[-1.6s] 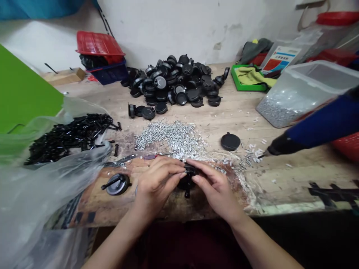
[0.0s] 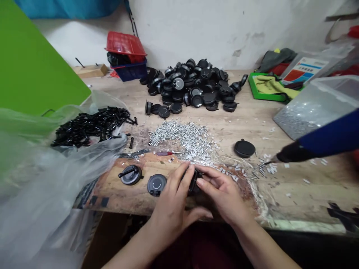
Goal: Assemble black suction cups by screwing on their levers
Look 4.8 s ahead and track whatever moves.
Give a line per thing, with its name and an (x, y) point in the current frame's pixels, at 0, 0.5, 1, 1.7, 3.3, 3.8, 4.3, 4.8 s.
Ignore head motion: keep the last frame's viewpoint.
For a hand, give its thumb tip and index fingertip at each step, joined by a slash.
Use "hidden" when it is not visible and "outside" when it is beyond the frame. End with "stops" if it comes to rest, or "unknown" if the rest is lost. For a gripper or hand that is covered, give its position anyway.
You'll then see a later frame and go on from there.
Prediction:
black suction cup with lever: (194, 182) (140, 168) (141, 171) (175, 180) (195, 190) (194, 198) (193, 196) (186, 206)
blue and black electric screwdriver: (334, 137) (334, 137) (334, 137) (334, 137) (314, 240) (283, 214) (290, 163) (320, 130)
left hand: (201, 204)/(194, 168) (147, 169)/(148, 160) (149, 171)/(152, 163) (187, 183)/(181, 167) (210, 192)/(204, 187) (211, 199)/(204, 196) (210, 199)/(202, 194) (196, 207)/(198, 192)
right hand: (196, 181)/(193, 167) (171, 143)/(168, 145) (159, 152)/(156, 151) (187, 171)/(182, 173) (226, 198)/(243, 182) (221, 206)/(233, 174) (236, 163)/(269, 136) (191, 193)/(183, 193)

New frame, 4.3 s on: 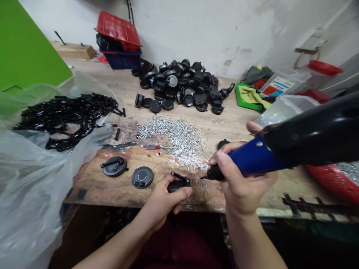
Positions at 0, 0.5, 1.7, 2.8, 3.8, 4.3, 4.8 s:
black suction cup with lever: (178, 185) (171, 194) (129, 160) (128, 156) stops
blue and black electric screwdriver: (258, 155) (271, 138) stops
left hand: (193, 187)/(186, 184) (180, 196)/(183, 182) (129, 162)/(135, 150) (132, 160)/(129, 152) (166, 149)/(166, 151) (167, 147)/(168, 148) (127, 133)/(124, 132)
right hand: (218, 152)/(244, 130) (176, 182)/(169, 182) (134, 156)/(132, 155) (135, 157)/(128, 155) (191, 146)/(187, 146) (186, 140)/(183, 142) (209, 143)/(205, 140)

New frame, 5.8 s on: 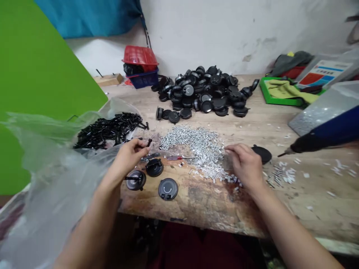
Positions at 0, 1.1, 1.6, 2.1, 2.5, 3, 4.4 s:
black suction cup: (168, 189) hidden (169, 186) (179, 189) (181, 191) (180, 192) (192, 204)
black plastic lever: (149, 143) (193, 179) (166, 197) (162, 193) (185, 192) (193, 192) hidden
left hand: (151, 149)/(147, 147) (194, 190)/(200, 176) (164, 202)/(165, 200) (164, 194)/(167, 190) (179, 193)/(186, 188) (183, 200)/(189, 194) (186, 201)/(189, 196)
right hand: (226, 151)/(224, 151) (197, 176)/(198, 171) (174, 195)/(170, 191) (179, 199)/(172, 202) (187, 194)/(181, 189) (187, 193)/(183, 188) (182, 220)/(186, 187)

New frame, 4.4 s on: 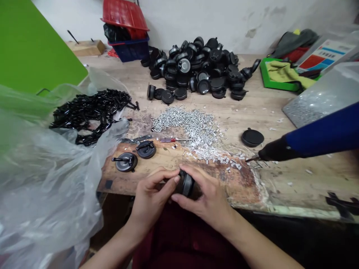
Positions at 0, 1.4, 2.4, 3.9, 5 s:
black suction cup: (185, 184) (188, 162) (186, 171) (206, 159) (210, 166)
black plastic lever: hidden (189, 162) (186, 176) (206, 166) (211, 171)
left hand: (179, 181)/(182, 175) (167, 150)/(168, 147) (172, 134)/(171, 137) (202, 149)/(203, 147) (202, 163)/(214, 157)
right hand: (175, 198)/(179, 167) (194, 163)/(191, 150) (190, 170)/(187, 159) (210, 158)/(215, 142) (210, 162)/(210, 152)

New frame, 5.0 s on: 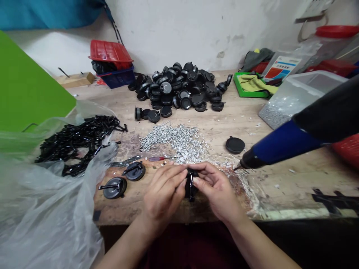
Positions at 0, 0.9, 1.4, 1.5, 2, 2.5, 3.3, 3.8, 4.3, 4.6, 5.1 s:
black suction cup: (191, 184) (184, 186) (173, 189) (172, 190) (174, 184) (176, 191) (175, 188) (156, 189) (135, 179) (134, 178) (144, 182)
black plastic lever: (192, 188) (185, 190) (175, 194) (174, 194) (175, 197) (177, 197) (178, 195) (155, 181) (128, 174) (127, 174) (139, 175)
left hand: (184, 181)/(192, 174) (177, 188)/(185, 178) (166, 189)/(171, 180) (165, 188)/(169, 182) (166, 190)/(169, 187) (168, 197)/(175, 185) (169, 199)/(174, 180) (166, 191)/(158, 171) (137, 179)/(139, 169) (137, 179)/(139, 171) (148, 182)/(149, 172)
right hand: (192, 179)/(190, 169) (186, 182)/(185, 171) (176, 184)/(175, 173) (175, 184)/(174, 173) (185, 188)/(173, 179) (177, 187)/(178, 176) (179, 186)/(180, 174) (157, 186)/(159, 176) (153, 147)/(152, 148) (155, 145)/(152, 145) (147, 175)/(148, 176)

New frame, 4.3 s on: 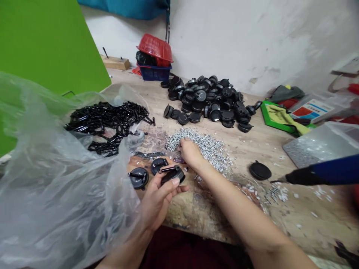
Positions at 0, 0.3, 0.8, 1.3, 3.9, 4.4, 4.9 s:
black suction cup: (173, 176) (172, 175) (185, 182) (200, 194) (223, 213) (222, 223) (219, 222)
blue and black electric screwdriver: (337, 172) (337, 172) (337, 172) (337, 172) hidden hidden outside
black plastic lever: (167, 169) (166, 168) (181, 173) (196, 184) (221, 201) (222, 211) (218, 209)
left hand: (178, 177)/(177, 167) (176, 177)/(176, 169) (189, 184)/(190, 173) (214, 205)/(202, 177) (239, 216)/(230, 214) (243, 231)/(231, 222) (239, 228)/(227, 217)
right hand: (180, 148)/(178, 148) (184, 146)/(180, 145) (195, 177)/(199, 178) (215, 192)/(225, 192) unknown

